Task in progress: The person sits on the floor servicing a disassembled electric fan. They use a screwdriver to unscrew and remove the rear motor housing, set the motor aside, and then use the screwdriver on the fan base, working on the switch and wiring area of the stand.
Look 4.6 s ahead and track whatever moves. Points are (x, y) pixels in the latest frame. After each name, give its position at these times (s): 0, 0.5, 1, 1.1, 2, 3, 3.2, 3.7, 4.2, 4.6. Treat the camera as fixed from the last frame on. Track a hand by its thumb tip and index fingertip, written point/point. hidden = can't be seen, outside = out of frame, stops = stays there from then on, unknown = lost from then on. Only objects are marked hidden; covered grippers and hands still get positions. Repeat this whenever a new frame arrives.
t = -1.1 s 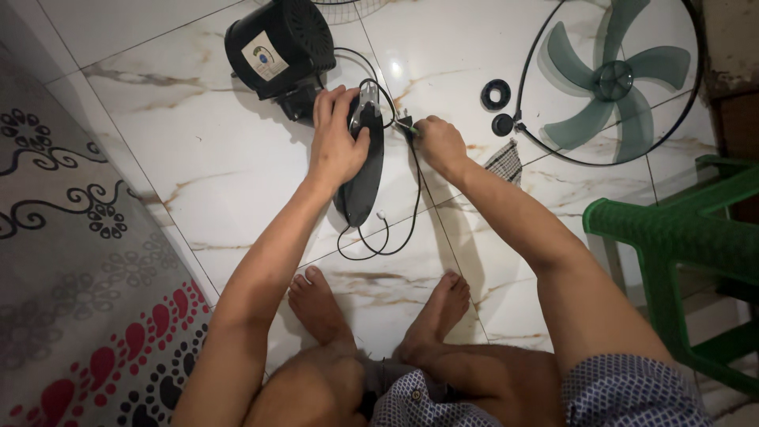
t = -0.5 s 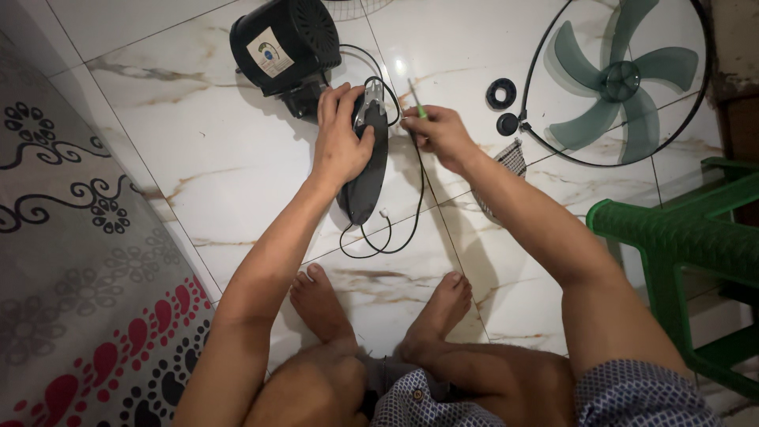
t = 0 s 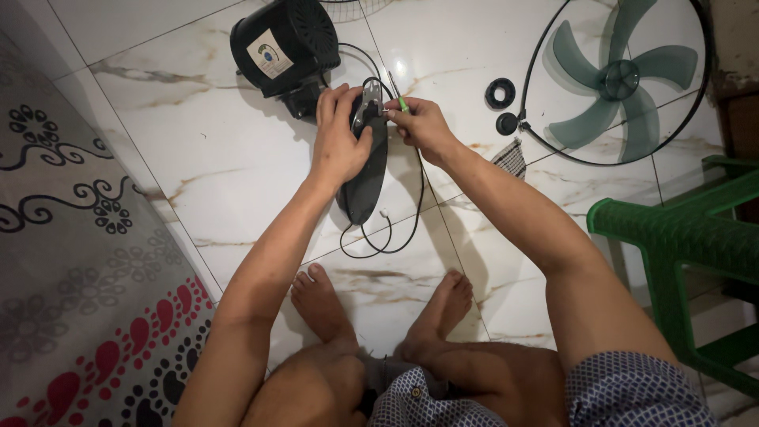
green-handled screwdriver: (401, 100) (401, 100) (397, 106) (395, 103) (412, 116) (416, 116) (413, 115) (408, 116) stops
right hand: (389, 114)/(385, 111) (389, 112)/(387, 110) (386, 109)/(390, 113) (385, 111)/(389, 112) (421, 123)/(417, 112) (422, 125)/(416, 114) (425, 129)/(415, 114) (420, 123)/(420, 116) (416, 125)/(420, 123) (429, 132)/(416, 118)

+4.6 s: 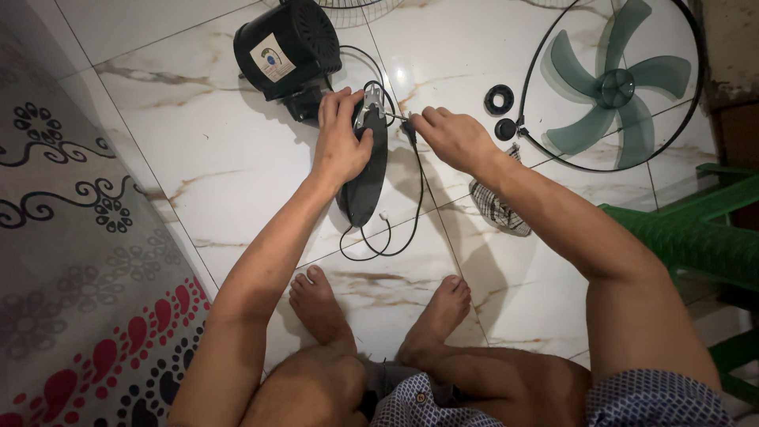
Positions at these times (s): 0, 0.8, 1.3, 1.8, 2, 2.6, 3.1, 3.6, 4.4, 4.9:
right hand: (431, 135)/(418, 122) (415, 121)/(419, 124) (425, 127)/(419, 114) (412, 127)/(414, 124) (413, 115)/(411, 132) (430, 134)/(413, 112) (411, 132)/(410, 120) (418, 131)/(415, 125) (412, 133)/(398, 116) (419, 130)/(417, 122)

